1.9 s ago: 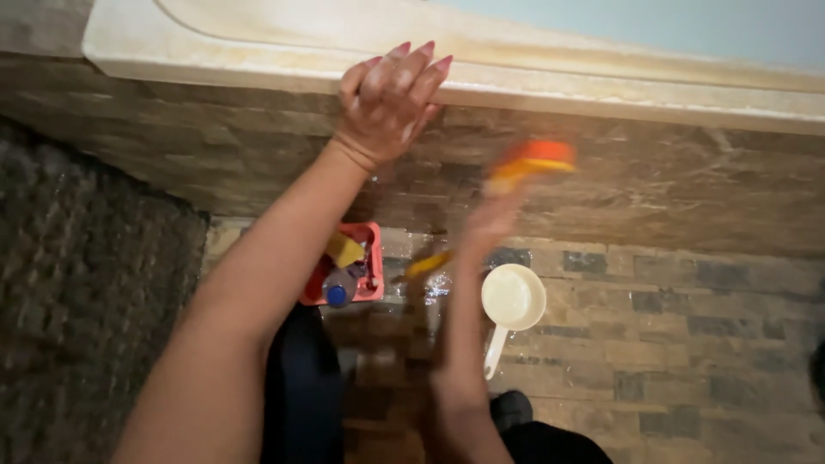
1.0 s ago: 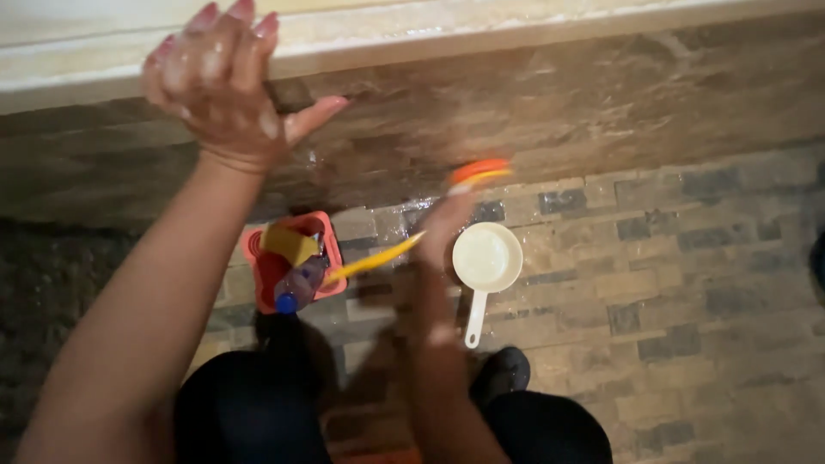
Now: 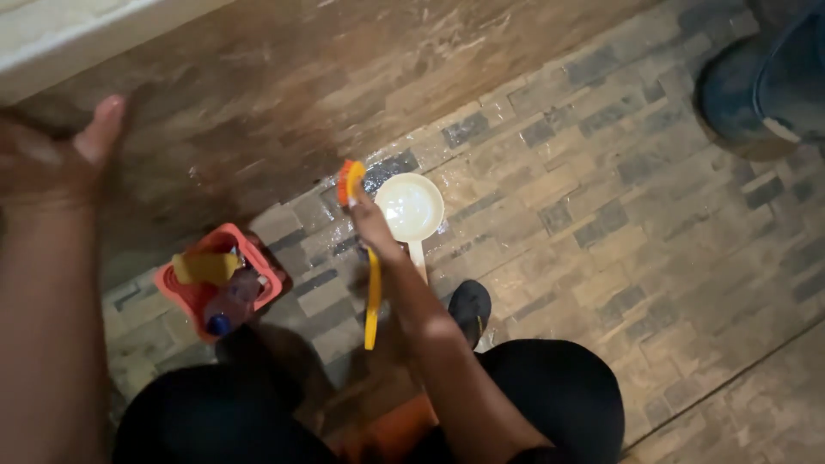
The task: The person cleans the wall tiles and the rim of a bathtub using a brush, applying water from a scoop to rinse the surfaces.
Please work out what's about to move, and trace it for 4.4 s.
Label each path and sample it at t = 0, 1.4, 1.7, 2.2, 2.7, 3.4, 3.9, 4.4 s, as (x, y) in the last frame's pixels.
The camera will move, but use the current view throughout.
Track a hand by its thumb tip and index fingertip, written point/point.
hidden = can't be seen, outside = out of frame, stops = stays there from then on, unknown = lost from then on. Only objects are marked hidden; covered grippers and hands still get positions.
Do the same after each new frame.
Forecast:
yellow long-handled brush with orange bristles: (366, 237) (346, 219) (434, 152) (392, 173) (350, 194) (303, 174) (305, 159) (383, 160)
left hand: (108, 129)/(0, 78) (255, 181)/(267, 156) (255, 184)/(266, 159) (258, 194)/(270, 165) (254, 217)/(260, 184) (237, 226)/(239, 200) (240, 223)/(244, 199) (248, 224)/(256, 197)
right hand: (352, 200)/(347, 185) (415, 159)/(407, 145) (437, 123)/(435, 119) (417, 118)/(419, 104) (380, 122)/(395, 102) (305, 175)/(311, 138) (303, 163)/(318, 128) (397, 124)/(423, 101)

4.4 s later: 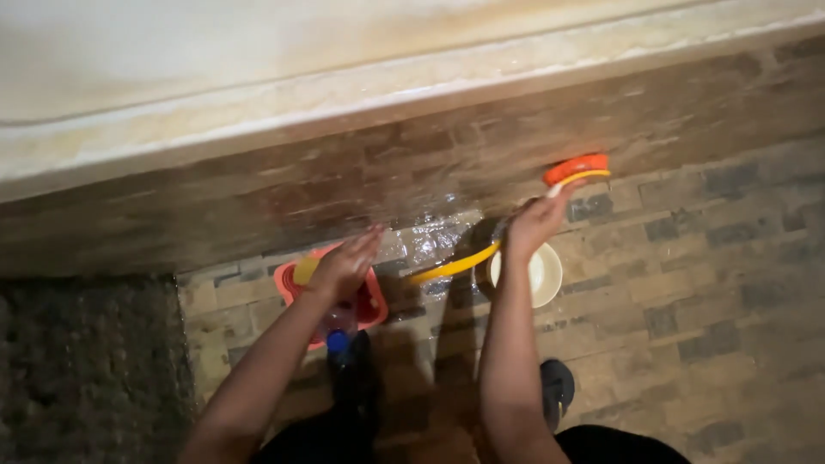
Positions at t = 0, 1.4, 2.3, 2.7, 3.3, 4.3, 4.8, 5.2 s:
yellow long-handled brush with orange bristles: (518, 229) (458, 262) (544, 230) (523, 236) (494, 253) (478, 220) (484, 210) (517, 212)
left hand: (368, 255)/(381, 230) (383, 249)/(399, 225) (387, 249)/(400, 231) (386, 251)/(399, 232) (388, 241)/(399, 223) (410, 239)/(431, 226) (385, 213)/(393, 185) (379, 213)/(385, 185)
right hand: (548, 201)/(579, 184) (483, 219)/(497, 202) (564, 192)/(584, 181) (549, 195)/(546, 186) (523, 210)/(521, 204) (534, 200)/(569, 177) (489, 208)/(525, 171) (519, 209)/(555, 176)

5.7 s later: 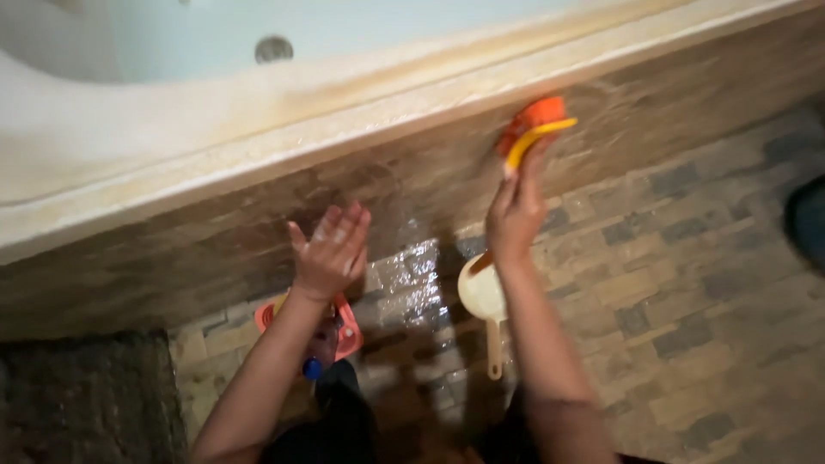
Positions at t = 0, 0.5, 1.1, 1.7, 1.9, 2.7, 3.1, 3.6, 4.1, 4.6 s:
yellow long-handled brush with orange bristles: (513, 174) (562, 173) (568, 206) (599, 167) (592, 185) (598, 150) (576, 146) (528, 161) (410, 185) (414, 208)
left hand: (362, 235)/(368, 209) (462, 110)/(513, 47) (496, 123)/(548, 41) (508, 121)/(552, 43) (505, 121)/(553, 40) (523, 117)/(555, 45) (479, 100)/(495, 55) (345, 186)/(353, 88) (348, 162)/(345, 85) (367, 154)/(341, 78)
right hand: (508, 172)/(537, 141) (549, 180)/(570, 146) (561, 192)/(582, 158) (592, 170)/(626, 135) (583, 176)/(613, 145) (595, 152)/(629, 112) (565, 151)/(588, 117) (515, 171)/(530, 138) (413, 198)/(428, 164) (409, 208)/(427, 177)

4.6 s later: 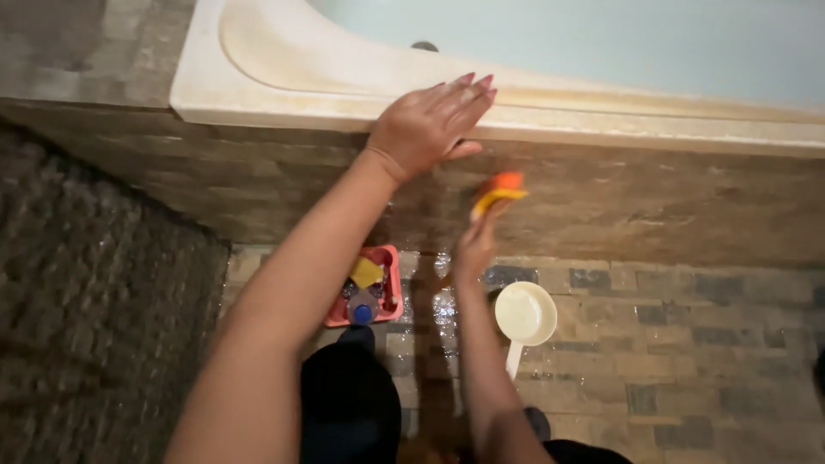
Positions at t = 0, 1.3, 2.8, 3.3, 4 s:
yellow long-handled brush with orange bristles: (483, 217) (468, 198) (444, 285) (452, 309) (462, 299)
left hand: (482, 149)/(493, 83) (481, 140)/(485, 93) (464, 134)/(471, 106) (468, 139)/(474, 105) (475, 138)/(480, 97)
right hand: (478, 215)/(505, 194) (465, 202)/(485, 179) (478, 252)/(468, 254) (459, 284)/(459, 279) (455, 302)/(451, 305)

